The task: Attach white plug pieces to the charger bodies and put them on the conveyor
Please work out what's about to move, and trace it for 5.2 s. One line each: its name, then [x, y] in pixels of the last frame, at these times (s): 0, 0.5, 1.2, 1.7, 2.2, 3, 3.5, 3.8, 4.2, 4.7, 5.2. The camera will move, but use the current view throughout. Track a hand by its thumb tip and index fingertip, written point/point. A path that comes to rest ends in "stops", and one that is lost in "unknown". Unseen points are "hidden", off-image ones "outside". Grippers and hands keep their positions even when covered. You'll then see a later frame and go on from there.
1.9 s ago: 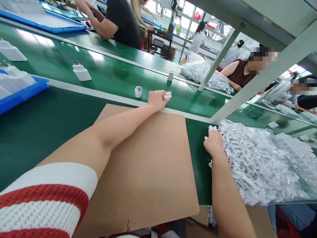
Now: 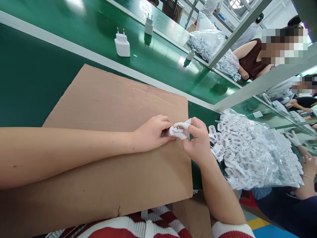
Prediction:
white charger body: [169, 132] [174, 133] [151, 60] [153, 55] hidden hidden hidden hidden hidden hidden hidden
white two-pin plug piece: [174, 131] [177, 129] [147, 50] hidden hidden hidden hidden hidden hidden hidden hidden
handful of white plug pieces: hidden hidden [224, 130] [202, 131] [203, 135] [201, 132] [200, 132] [200, 132] [204, 133] [211, 135] [218, 123]
left hand: [175, 137]/[174, 136] [178, 138]/[178, 134] [157, 68]/[135, 46] [173, 127]/[173, 119] [171, 128]/[174, 123] [171, 128]/[174, 123] [172, 128]/[175, 124] stops
right hand: [182, 133]/[177, 132] [179, 131]/[179, 121] [205, 123]/[213, 119] [207, 122]/[213, 113] [224, 128]/[234, 130] [207, 127]/[211, 123] unknown

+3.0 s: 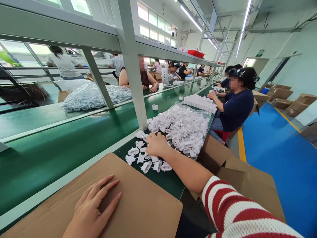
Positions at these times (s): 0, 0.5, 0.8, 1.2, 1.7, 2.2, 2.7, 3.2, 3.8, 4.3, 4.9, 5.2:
white two-pin plug piece: hidden hidden hidden hidden hidden [138, 154] [134, 154] [113, 189] [110, 188] [111, 187] [108, 196] [111, 192]
handful of white plug pieces: [148, 156] [148, 156] [148, 156] [149, 156] [144, 159] [145, 145] stops
left hand: [117, 194]/[120, 182] [117, 194]/[121, 182] [117, 195]/[120, 183] [117, 195]/[120, 183] [117, 195]/[121, 182] [118, 194]/[122, 182] [120, 194]/[123, 182] [121, 192]/[120, 179] [109, 193]/[109, 182] [110, 192]/[114, 182] [95, 188]/[113, 189] [102, 191]/[113, 187]

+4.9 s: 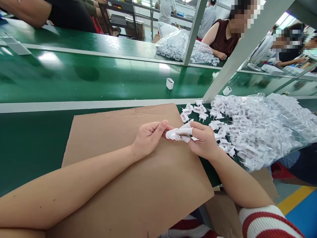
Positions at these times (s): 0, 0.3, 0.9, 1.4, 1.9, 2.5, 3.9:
white charger body: [170, 83] [170, 83] [170, 83] [148, 82] [153, 110] [157, 148] [144, 149]
white two-pin plug piece: [171, 135] [174, 133] [173, 130] [179, 126] [176, 134] [175, 134] [155, 144]
left hand: [169, 122]/[174, 132] [172, 128]/[175, 131] [168, 135]/[177, 128] [154, 89]/[144, 78] [160, 116]/[152, 106] [170, 151]/[161, 143] [163, 148]/[160, 147]
right hand: [184, 134]/[178, 134] [184, 133]/[177, 132] [182, 133]/[178, 129] [180, 129]/[181, 123] [183, 137]/[180, 132] [177, 141]/[178, 132] [162, 142]/[155, 141]

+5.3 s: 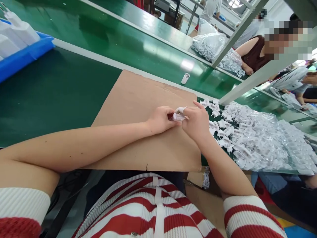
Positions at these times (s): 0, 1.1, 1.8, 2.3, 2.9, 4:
white charger body: [174, 117] [174, 95] [147, 63] [137, 67] stops
white two-pin plug piece: [178, 116] [174, 93] [144, 59] [137, 61] [128, 63] [128, 63]
white charger body: [185, 78] [185, 78] [185, 78] [185, 78] [173, 60] [171, 113]
white two-pin plug piece: hidden hidden [223, 105] [237, 94] [242, 96] [172, 103]
left hand: [179, 124]/[173, 122] [176, 102]/[173, 95] [148, 71]/[143, 66] [163, 73]/[151, 47] [165, 71]/[162, 63] [178, 120]/[178, 119]
right hand: [188, 121]/[180, 120] [202, 113]/[204, 105] [205, 112]/[205, 108] [205, 108]/[202, 101] [206, 107]/[201, 105] [180, 114]/[177, 110]

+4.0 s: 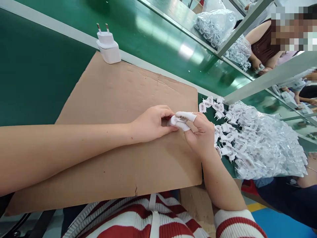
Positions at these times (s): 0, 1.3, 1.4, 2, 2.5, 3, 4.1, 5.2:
white charger body: [111, 54] [111, 54] [111, 54] [160, 91] [171, 117] [173, 120] outside outside
white two-pin plug piece: [105, 38] [105, 38] [105, 38] [160, 87] [176, 116] [177, 114] hidden hidden
white charger body: [169, 122] [172, 49] [145, 39] stops
white two-pin plug piece: [175, 121] [173, 40] [144, 26] [144, 26] [144, 26] [144, 26] [144, 26] hidden
left hand: [178, 128]/[178, 125] [167, 59]/[161, 52] [165, 64]/[159, 42] [161, 97]/[156, 91] [177, 123]/[177, 121] [178, 122]/[178, 116] [179, 113]/[182, 96] [179, 127]/[181, 119]
right hand: [182, 121]/[177, 116] [200, 116]/[203, 104] [198, 116]/[201, 105] [192, 120]/[194, 105] [183, 117]/[177, 113] [180, 116]/[182, 104] [202, 118]/[203, 112] [222, 137]/[224, 129]

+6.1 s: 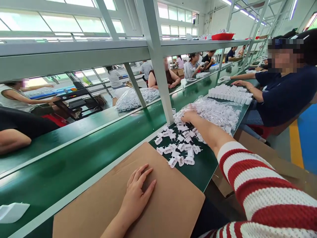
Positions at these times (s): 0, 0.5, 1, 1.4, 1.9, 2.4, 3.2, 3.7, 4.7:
white charger body: [173, 111] [173, 111] [173, 111] [173, 111] [173, 111] [173, 111] [173, 111] [135, 135] [149, 181]
white two-pin plug piece: hidden hidden hidden hidden hidden [160, 133] [150, 173] [146, 159] [142, 175]
left hand: [152, 179]/[153, 170] [153, 179]/[153, 169] [153, 179]/[154, 170] [153, 180]/[154, 170] [154, 179]/[155, 170] [154, 180]/[155, 170] [146, 175]/[148, 171] [140, 136]/[132, 135] [150, 186]/[147, 181]

